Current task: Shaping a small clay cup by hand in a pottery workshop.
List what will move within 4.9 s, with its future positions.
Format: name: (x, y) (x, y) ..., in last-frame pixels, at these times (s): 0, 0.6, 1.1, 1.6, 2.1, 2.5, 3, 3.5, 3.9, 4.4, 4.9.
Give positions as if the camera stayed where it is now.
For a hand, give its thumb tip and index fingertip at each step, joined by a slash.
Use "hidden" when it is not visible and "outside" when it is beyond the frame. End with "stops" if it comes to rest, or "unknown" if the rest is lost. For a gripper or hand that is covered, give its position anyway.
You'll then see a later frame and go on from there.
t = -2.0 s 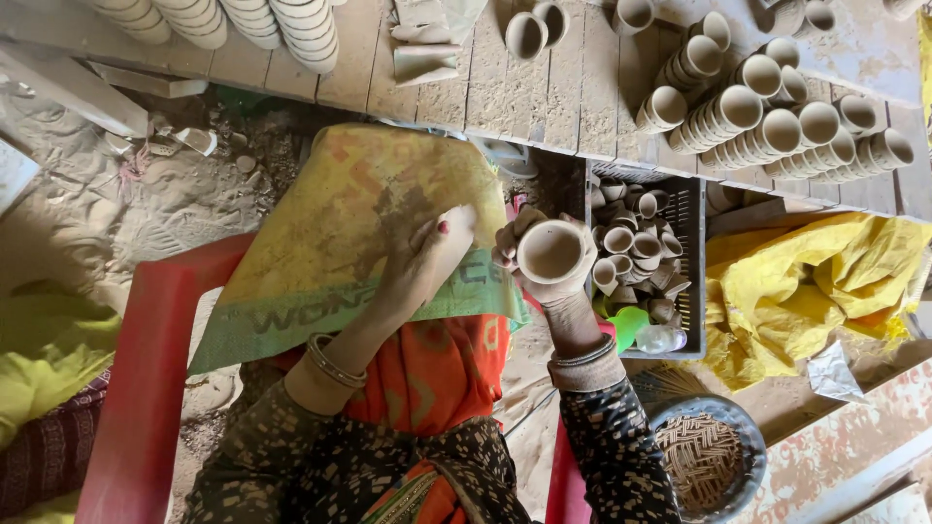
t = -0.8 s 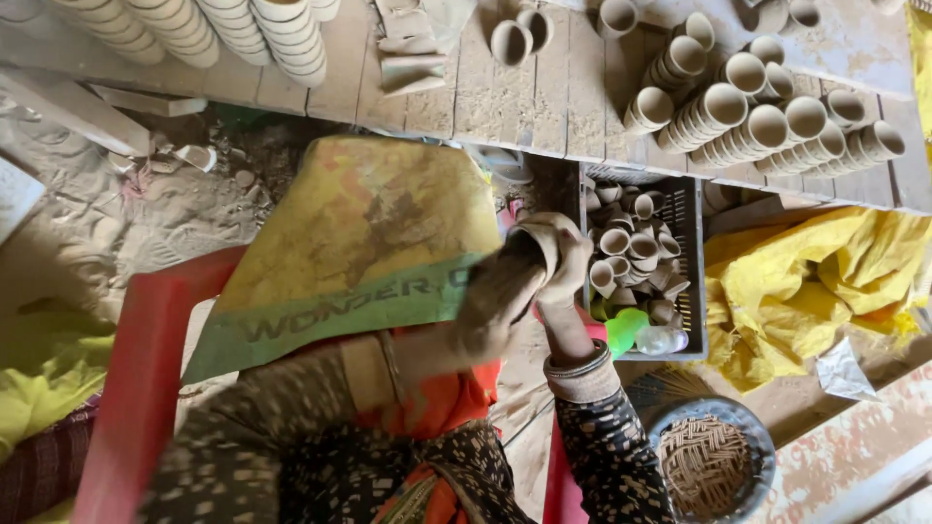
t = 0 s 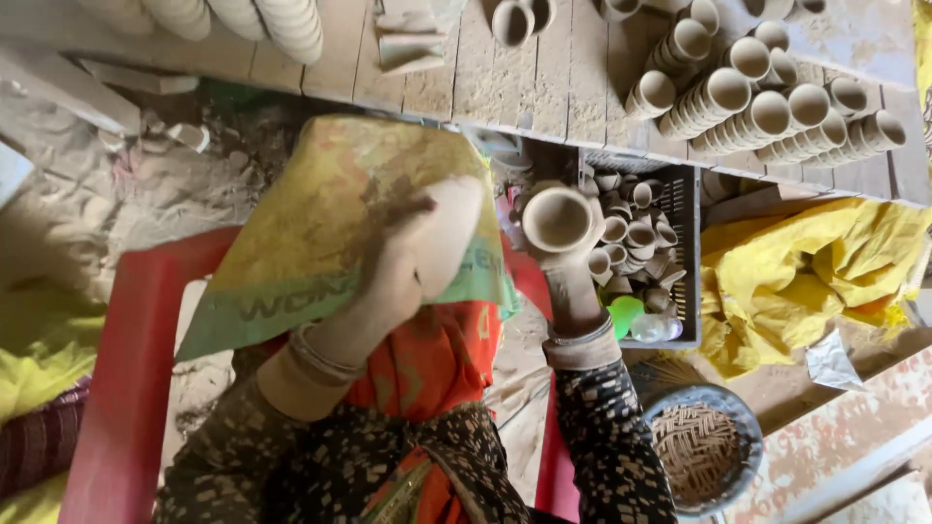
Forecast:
small ribbed clay cup: (558, 220) (551, 229) (532, 241) (534, 239) (522, 250) (543, 234) (546, 234) (525, 251) (538, 221) hidden hidden
worn piece of sandpaper: (447, 233) (418, 249) (462, 224) (502, 257) (465, 199) (514, 252) (423, 221) (444, 215) (509, 272) (474, 258) (511, 268)
left hand: (435, 216)/(448, 201) (396, 221)/(408, 203) (510, 283)/(540, 260) (518, 285)/(523, 284) (502, 264)/(523, 241) (488, 257)/(513, 241) (416, 241)/(418, 231) (479, 283)/(514, 254) (483, 277)/(497, 257) (508, 338)/(560, 304) (492, 222)/(496, 190)
right hand: (583, 200)/(543, 184) (570, 187)/(529, 206) (554, 207)/(517, 212) (561, 230)/(531, 213) (538, 215)/(510, 210) (537, 223)/(548, 212) (574, 189)/(516, 216) (549, 209)/(517, 214) (569, 212)/(531, 195) (537, 234)/(523, 221) (499, 250)/(493, 231)

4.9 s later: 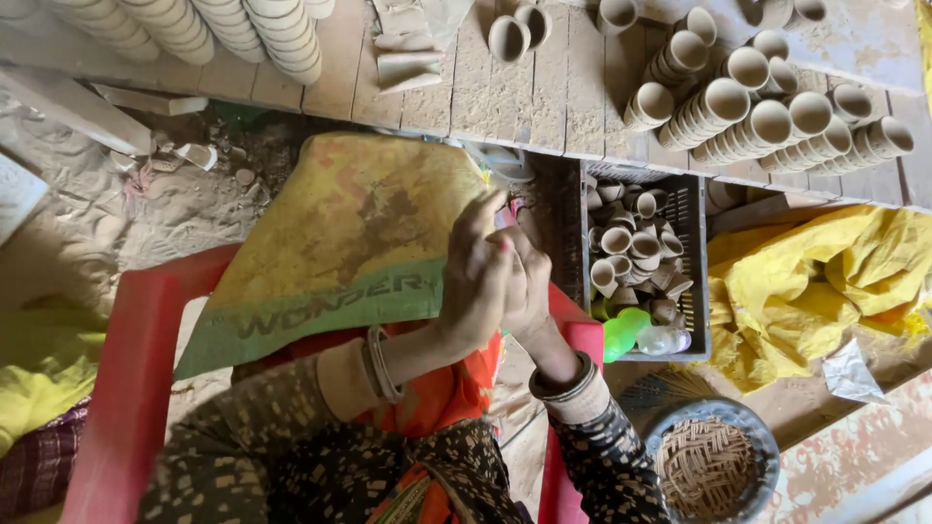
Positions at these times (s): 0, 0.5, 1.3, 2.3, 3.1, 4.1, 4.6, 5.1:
worn piece of sandpaper: (510, 277) (464, 251) (383, 206) (431, 253) (434, 270) (390, 233) (426, 241) (449, 259)
left hand: (489, 231)/(493, 200) (537, 260)/(553, 222) (370, 211)/(384, 153) (515, 307)/(527, 239) (516, 324)/(537, 264) (345, 199)/(383, 171) (472, 289)/(459, 228) (504, 292)/(508, 241)
right hand: (498, 259)/(492, 240) (483, 264)/(484, 257) (466, 300)/(480, 237) (496, 273)/(494, 250) (460, 296)/(470, 247) (461, 281)/(497, 225) (462, 283)/(489, 231) (478, 277)/(489, 235)

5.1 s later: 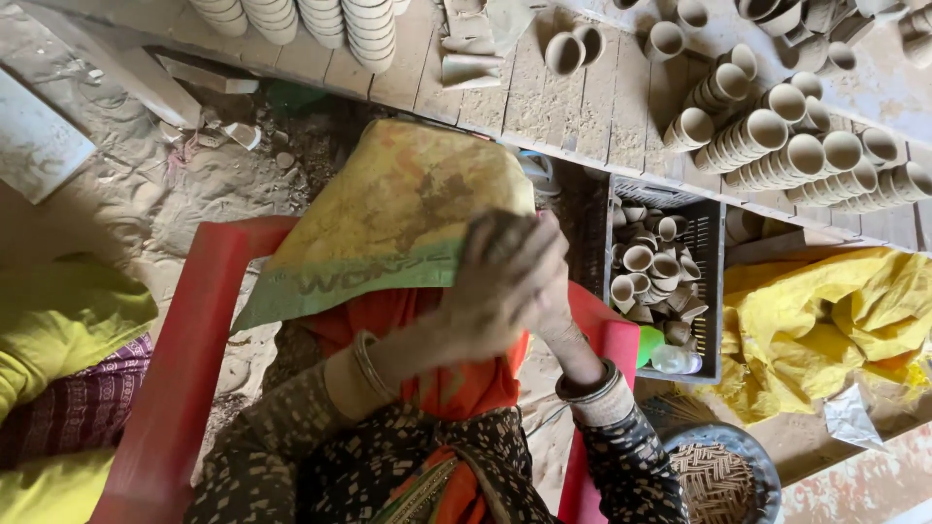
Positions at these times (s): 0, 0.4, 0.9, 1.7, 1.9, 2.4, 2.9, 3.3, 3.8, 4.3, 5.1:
small ribbed clay cup: (530, 265) (530, 268) (548, 243) (543, 211) (541, 212) (541, 232) (488, 242) (502, 250) (498, 237) (493, 247) hidden
worn piece of sandpaper: (495, 245) hidden hidden (425, 242) (430, 244) (408, 235) (447, 247) (475, 280) (452, 250) (457, 256) (447, 228)
left hand: (544, 282)/(554, 234) (456, 207)/(464, 160) (444, 234)/(455, 185) (391, 204)/(419, 196) (398, 206)/(430, 196) (391, 212)/(420, 195) (425, 209)/(475, 189) (451, 227)/(476, 225) (428, 214)/(458, 196) (437, 218)/(474, 201) (496, 262)/(491, 208)
right hand: (510, 270)/(525, 231) (501, 271)/(533, 232) (518, 254)/(559, 212) (580, 220)/(532, 222) (571, 225)/(535, 226) (562, 256)/(535, 271) (523, 255)/(493, 254) (527, 238)/(511, 240) (502, 269)/(501, 249) (495, 280)/(496, 260) (504, 279)/(498, 253)

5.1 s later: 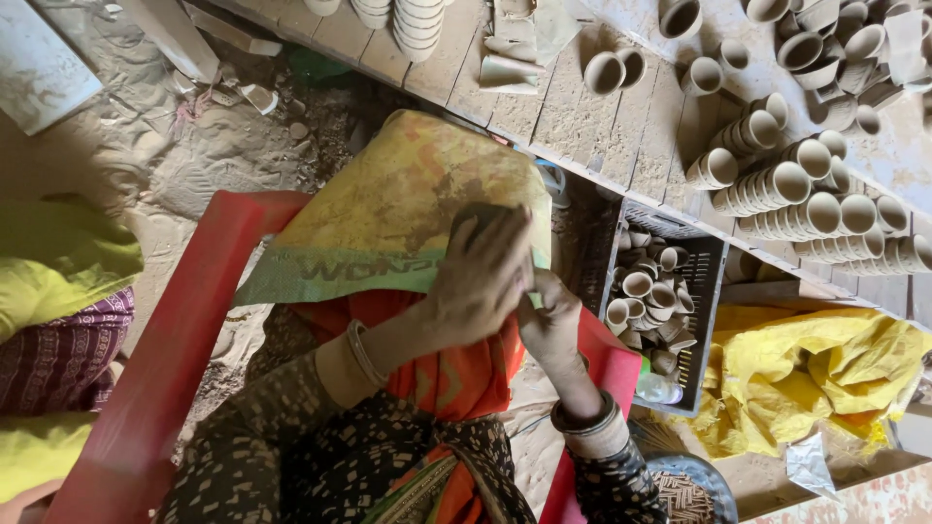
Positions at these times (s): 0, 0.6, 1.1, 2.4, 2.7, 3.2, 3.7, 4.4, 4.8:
small ribbed clay cup: hidden hidden hidden hidden (547, 258) (516, 268) (491, 278) (542, 266) (516, 261)
worn piece of sandpaper: (481, 233) (509, 270) (500, 256) (498, 246) (492, 238) (483, 227) (488, 235) (493, 243) (480, 284)
left hand: (524, 276)/(529, 221) (508, 258)/(504, 242) (522, 289)/(544, 239) (532, 287)/(549, 227) (521, 266)/(527, 210) (457, 200)/(507, 169) (482, 221)/(492, 172) (472, 211)/(494, 204) (493, 230)/(513, 236)
right hand: (521, 292)/(522, 265) (514, 297)/(516, 286) (526, 301)/(527, 291) (523, 291)/(522, 274) (529, 288)/(531, 279) (518, 303)/(524, 274) (492, 305)/(497, 302) (570, 287)/(548, 241) (530, 270)/(534, 242)

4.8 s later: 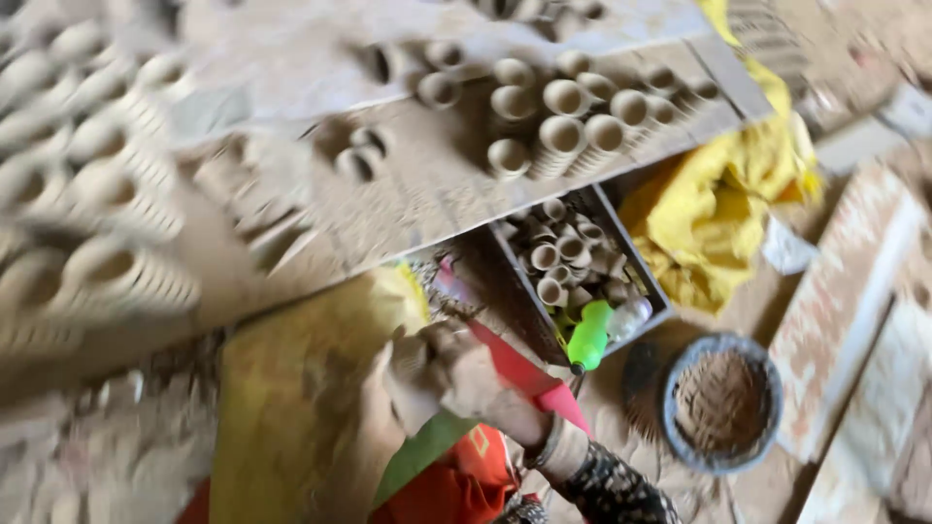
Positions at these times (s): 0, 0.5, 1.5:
left hand: (385, 343)/(408, 329) (378, 321)/(360, 294) (384, 283)/(390, 255)
right hand: (435, 362)/(422, 335) (366, 317)/(374, 317) (395, 331)/(393, 315)

